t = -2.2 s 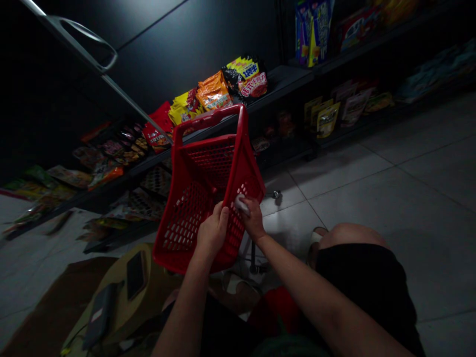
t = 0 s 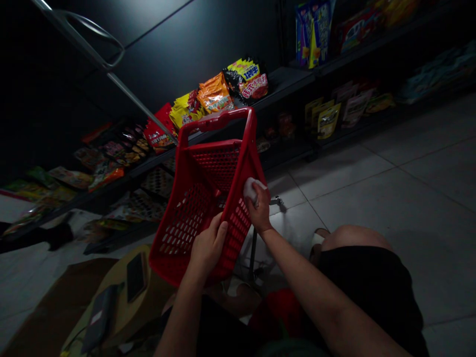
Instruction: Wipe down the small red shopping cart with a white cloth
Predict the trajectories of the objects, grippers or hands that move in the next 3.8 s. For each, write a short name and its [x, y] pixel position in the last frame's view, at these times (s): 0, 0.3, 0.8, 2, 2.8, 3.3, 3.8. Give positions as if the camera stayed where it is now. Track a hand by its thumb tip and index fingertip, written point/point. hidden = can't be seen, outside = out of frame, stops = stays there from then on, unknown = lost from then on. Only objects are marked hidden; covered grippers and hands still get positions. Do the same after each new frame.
white cloth: [251, 188] [248, 195] [261, 201] [255, 199] [227, 238] [251, 209] [263, 203]
right hand: [247, 197]/[253, 182] [245, 199]/[250, 187] [259, 201]/[259, 192] [250, 202]/[256, 191] [224, 248]/[223, 233] [249, 216]/[252, 206] [262, 204]/[265, 195]

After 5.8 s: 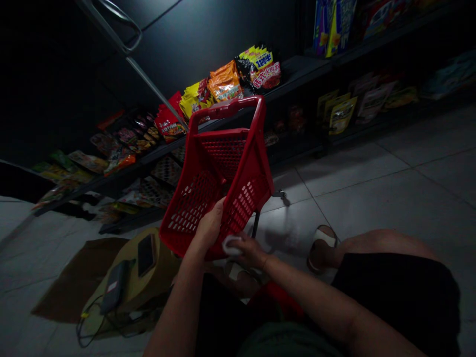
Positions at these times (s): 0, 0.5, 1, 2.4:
white cloth: [232, 245] [260, 216] [262, 218] [258, 132]
right hand: [236, 254]/[231, 245] [262, 216]/[266, 207] [264, 214]/[268, 203] [260, 146]/[257, 130]

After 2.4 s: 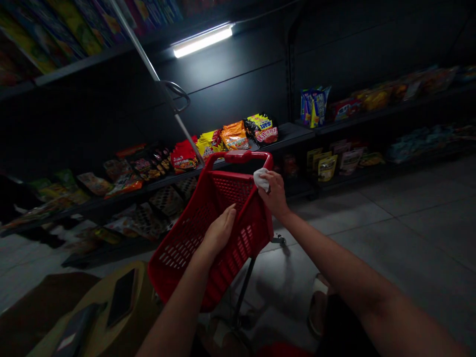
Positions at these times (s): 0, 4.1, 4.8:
white cloth: [261, 179] [259, 249] [275, 174]
right hand: [262, 189]/[261, 178] [259, 244]/[258, 243] [272, 184]/[268, 176]

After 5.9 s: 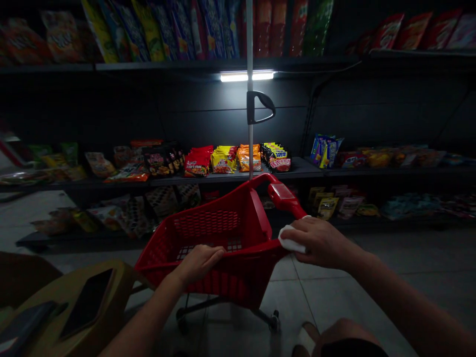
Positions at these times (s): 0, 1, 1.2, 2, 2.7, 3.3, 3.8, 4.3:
white cloth: [291, 239] [234, 246] [240, 250] [259, 221] [244, 246] [230, 261] [234, 279] [213, 300]
left hand: [225, 250]/[223, 262] [228, 245]/[235, 225] [239, 255]/[248, 238] [258, 225]/[264, 211] [239, 248]/[251, 242] [232, 264]/[235, 263] [243, 314]/[252, 309] [221, 327]/[222, 343]
right hand: [295, 246]/[284, 237] [266, 272]/[259, 276] [263, 280]/[255, 285] [266, 303]/[255, 306] [265, 286]/[253, 290] [267, 265]/[257, 270] [261, 272]/[255, 277] [236, 317]/[229, 298]

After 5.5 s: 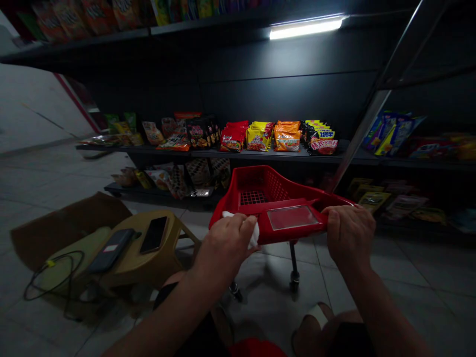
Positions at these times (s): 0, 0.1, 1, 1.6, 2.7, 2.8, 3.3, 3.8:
small red shopping cart: [271, 206] [270, 207] [256, 215] [259, 213] [258, 207] [258, 206] [256, 209] [263, 217]
white cloth: [247, 228] [251, 228] [237, 224] [256, 222] [273, 227] [290, 236] [310, 253] [195, 230]
left hand: [256, 243]/[255, 219] [260, 242]/[259, 213] [241, 216]/[237, 210] [252, 240]/[260, 223] [280, 256]/[277, 231] [310, 263]/[298, 235] [302, 262]/[318, 246] [189, 221]/[197, 213]
right hand: [332, 214]/[322, 215] [330, 216]/[321, 216] [303, 225]/[295, 222] [312, 223]/[304, 225] [330, 195]/[309, 189] [327, 195]/[303, 195] [328, 201]/[312, 212] [310, 209]/[297, 215]

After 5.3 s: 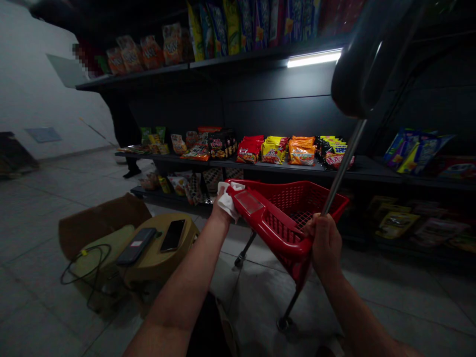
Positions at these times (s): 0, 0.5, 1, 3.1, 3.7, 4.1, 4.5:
white cloth: hidden [250, 228] [232, 196] [262, 247] [263, 245] [232, 267] [267, 227]
right hand: [323, 219]/[313, 226] [330, 220]/[320, 227] [325, 220]/[315, 228] [299, 230]/[287, 234] [292, 231]/[283, 234] [294, 229]/[285, 233] [283, 227]/[276, 225]

